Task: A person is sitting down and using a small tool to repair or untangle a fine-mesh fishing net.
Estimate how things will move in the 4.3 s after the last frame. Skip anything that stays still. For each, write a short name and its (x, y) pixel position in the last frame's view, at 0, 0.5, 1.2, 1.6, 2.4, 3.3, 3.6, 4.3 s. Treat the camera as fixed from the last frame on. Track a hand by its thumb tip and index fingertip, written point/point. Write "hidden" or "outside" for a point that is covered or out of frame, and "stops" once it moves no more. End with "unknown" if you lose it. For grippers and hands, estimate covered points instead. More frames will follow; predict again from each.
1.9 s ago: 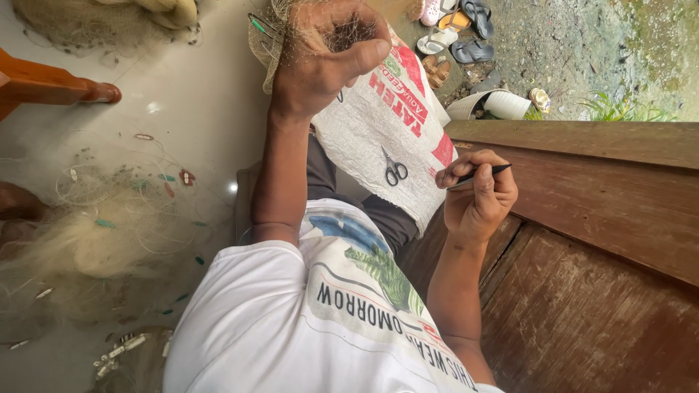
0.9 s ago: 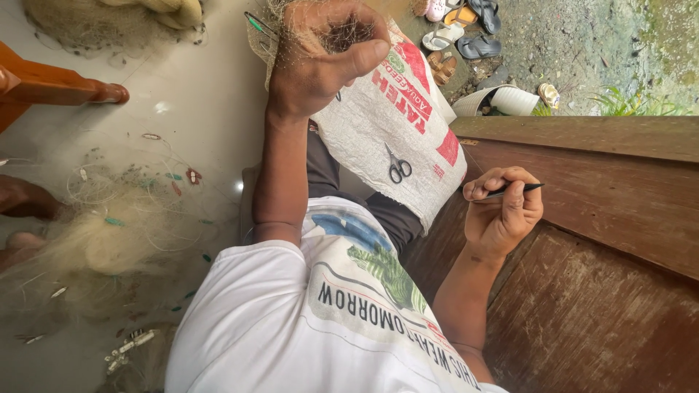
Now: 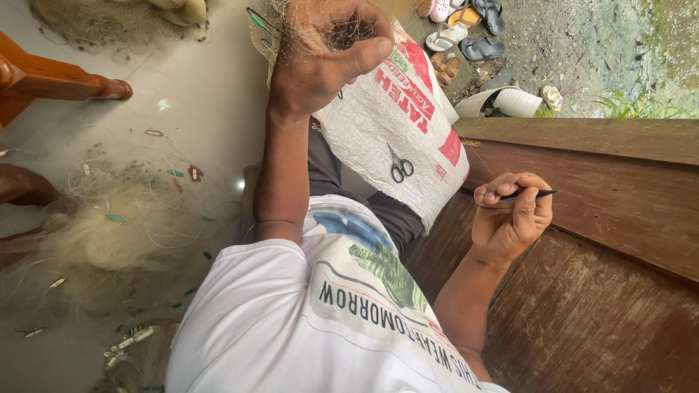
black netting needle: (526, 194) (488, 99) (407, 43) (399, 48) (408, 111) (438, 58) (411, 74) (423, 107)
fine-mesh fishing net: (311, 31) (315, 30) (317, 36) (326, 29) (338, 30) (320, 37) (318, 37) (313, 31)
left hand: (388, 40)/(388, 43) (387, 38)/(375, 49) (395, 48)/(388, 46) (413, 50)/(387, 62) (407, 40)/(404, 41) (402, 46)/(398, 52) (400, 49)/(397, 54) (390, 42)/(386, 45)
right hand: (531, 188)/(520, 183) (480, 108)/(485, 69) (429, 45)/(437, 9) (402, 60)/(393, 25) (415, 105)/(411, 94) (425, 70)/(416, 53) (421, 72)/(410, 63) (425, 111)/(430, 90)

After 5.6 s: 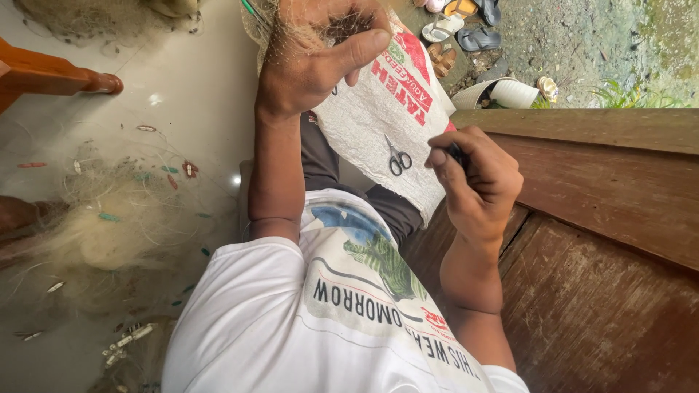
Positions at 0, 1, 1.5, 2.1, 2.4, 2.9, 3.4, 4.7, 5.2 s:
black netting needle: (457, 154) (425, 68) (497, 56) (391, 197) (284, 113) (346, 64) (397, 23) (416, 44) (457, 72)
fine-mesh fishing net: (308, 31) (336, 5) (274, 4) (301, 27) (326, 7) (301, 8) (296, 15) outside outside
left hand: (389, 32)/(381, 43) outside/(292, 9) (313, 18)/(324, 30) (375, 21)/(369, 17) (345, 34)/(389, 51) (353, 11)/(351, 25) (373, 29)/(367, 34) (379, 37)/(383, 26) (386, 28)/(377, 33)
right hand: (437, 148)/(432, 144) (402, 80)/(410, 88) (473, 72)/(473, 81) (398, 197)/(392, 170) (300, 118)/(307, 108) outside (400, 27)/(395, 7) (379, 96)/(349, 73) (460, 61)/(437, 48)

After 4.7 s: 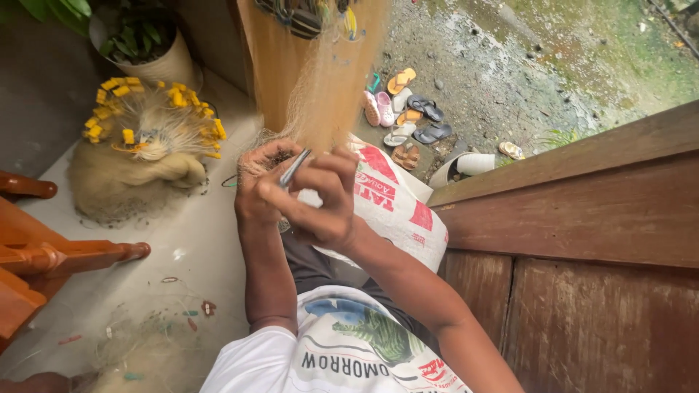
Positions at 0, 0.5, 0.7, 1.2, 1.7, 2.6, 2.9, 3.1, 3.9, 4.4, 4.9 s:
black netting needle: (294, 168) (332, 174) (312, 160) (303, 161) (285, 162) (372, 162) (355, 205) (351, 217) (326, 255) (336, 222) (349, 221)
fine-mesh fishing net: (289, 131) (257, 152) (252, 153) (249, 161) (248, 157) (251, 161) (252, 165) (248, 169) (241, 187) (255, 142) (272, 132)
left hand: (300, 166)/(306, 158) (295, 161)/(293, 165) (297, 161)/(297, 162) (296, 164)/(299, 163) (290, 160)/(289, 172) (289, 160)/(292, 166) (292, 166)/(291, 172) (290, 172)/(291, 177) (286, 200)/(284, 202) (278, 154)/(268, 153) (298, 152)/(322, 129)
right hand: (280, 200)/(261, 193) (331, 168)/(314, 165) (320, 159)/(304, 148) (302, 159)/(295, 153) (278, 162)/(277, 148) (352, 157)/(351, 157) (337, 200)/(335, 197) (337, 214)/(331, 213) (326, 246)/(311, 249) (318, 215)/(314, 209) (328, 209)/(325, 207)

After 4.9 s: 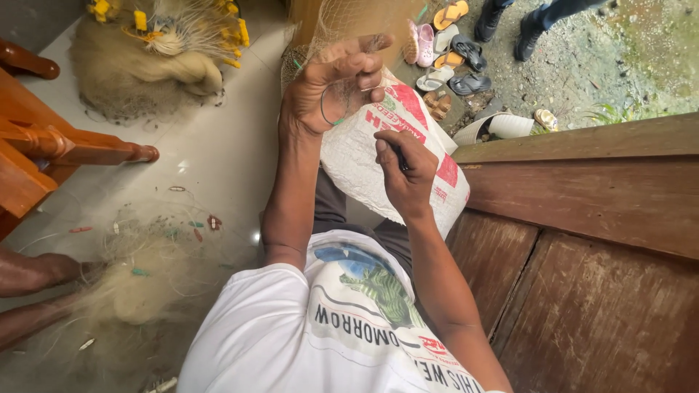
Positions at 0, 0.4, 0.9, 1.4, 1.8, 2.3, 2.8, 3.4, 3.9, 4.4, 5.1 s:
black netting needle: (401, 159) (408, 160) (408, 159) (379, 167) (434, 135) (425, 145) (437, 120) (375, 73) (378, 96) (381, 79) (372, 158)
fine-mesh fishing net: (333, 33) (338, 49) (318, 52) (287, 71) (304, 78) (275, 71) (294, 83) (299, 88) (310, 83) (309, 84) (303, 81)
left hand: (363, 64)/(392, 41) (372, 63)/(395, 58) (346, 66)/(343, 64) (330, 80)/(333, 87) (349, 84)/(352, 87) (313, 65)/(313, 74) (340, 84)/(339, 86) (348, 92)/(348, 100) (361, 92)/(363, 96) (358, 86)/(354, 91) (343, 84)/(339, 88)
right hand: (381, 141)/(375, 139) (390, 141)/(384, 138) (392, 144)/(386, 139) (363, 161)/(356, 145) (427, 130)/(433, 112) (424, 160)/(422, 148) (432, 128)/(432, 120) (384, 56)/(398, 74) (411, 87)/(387, 73) (353, 114)/(350, 124) (384, 136)/(381, 128)

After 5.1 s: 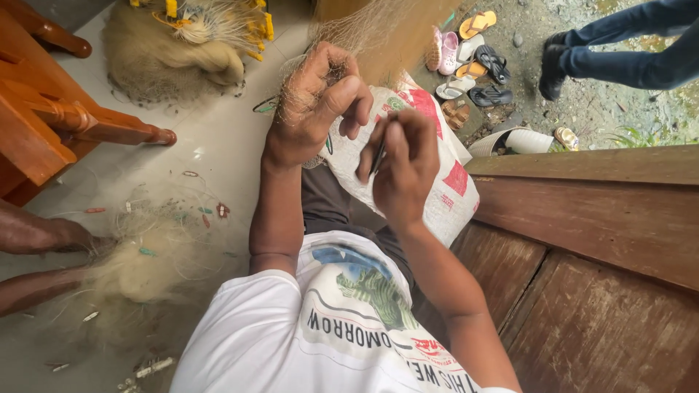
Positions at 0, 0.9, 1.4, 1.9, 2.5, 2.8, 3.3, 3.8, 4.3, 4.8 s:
black netting needle: (379, 155) (411, 125) (429, 99) (468, 129) (468, 169) (432, 171) (469, 155) (446, 116) (415, 31) (429, 47)
fine-mesh fishing net: (317, 71) (317, 78) (312, 82) (320, 74) (314, 69) (319, 68) (310, 66) (313, 44) (313, 46) (318, 52)
left hand: (355, 77)/(352, 81) (367, 83)/(369, 95) (367, 89)/(362, 92) (382, 96)/(372, 97) (379, 94)/(375, 95) (380, 91)/(372, 90) (370, 88)/(365, 88) (356, 50)/(351, 54) (364, 58)/(363, 60) (374, 50)/(397, 58)
right hand: (393, 134)/(391, 126) (429, 143)/(416, 127) (419, 108)/(428, 90) (449, 119)/(450, 121) (441, 150)/(437, 151) (411, 160)/(410, 158) (449, 151)/(442, 146) (421, 112)/(419, 105) (386, 32)/(391, 44) (402, 48)/(404, 55)

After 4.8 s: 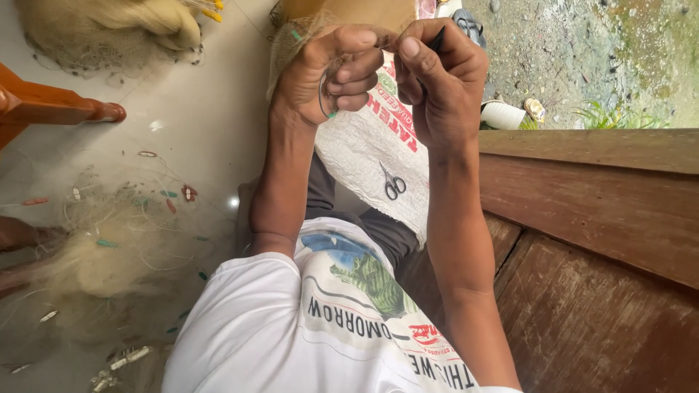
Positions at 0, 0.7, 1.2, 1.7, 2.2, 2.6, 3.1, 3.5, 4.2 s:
black netting needle: (436, 42) (432, 51) (434, 81) (434, 84) (426, 114) (424, 115) (436, 91) (482, 28) (479, 6)
fine-mesh fishing net: (304, 38) (305, 42) (298, 46) (294, 49) (300, 58) (294, 64) (286, 62) (266, 61) (274, 59)
left hand: (370, 38)/(396, 48) (382, 53)/(376, 53) (376, 56)/(373, 55) (375, 54)/(372, 55) (375, 74)/(373, 71) (365, 85)/(360, 88) (361, 87)/(361, 87) (340, 47)/(362, 60) (344, 64)/(344, 79)
right hand: (406, 42)/(406, 48) (401, 39)/(403, 46) (404, 70)/(395, 73) (401, 73)/(397, 82) (408, 106)/(393, 98) (408, 108)/(392, 105) (415, 88)/(404, 93) (453, 27)/(439, 29) (450, 4)/(441, 12)

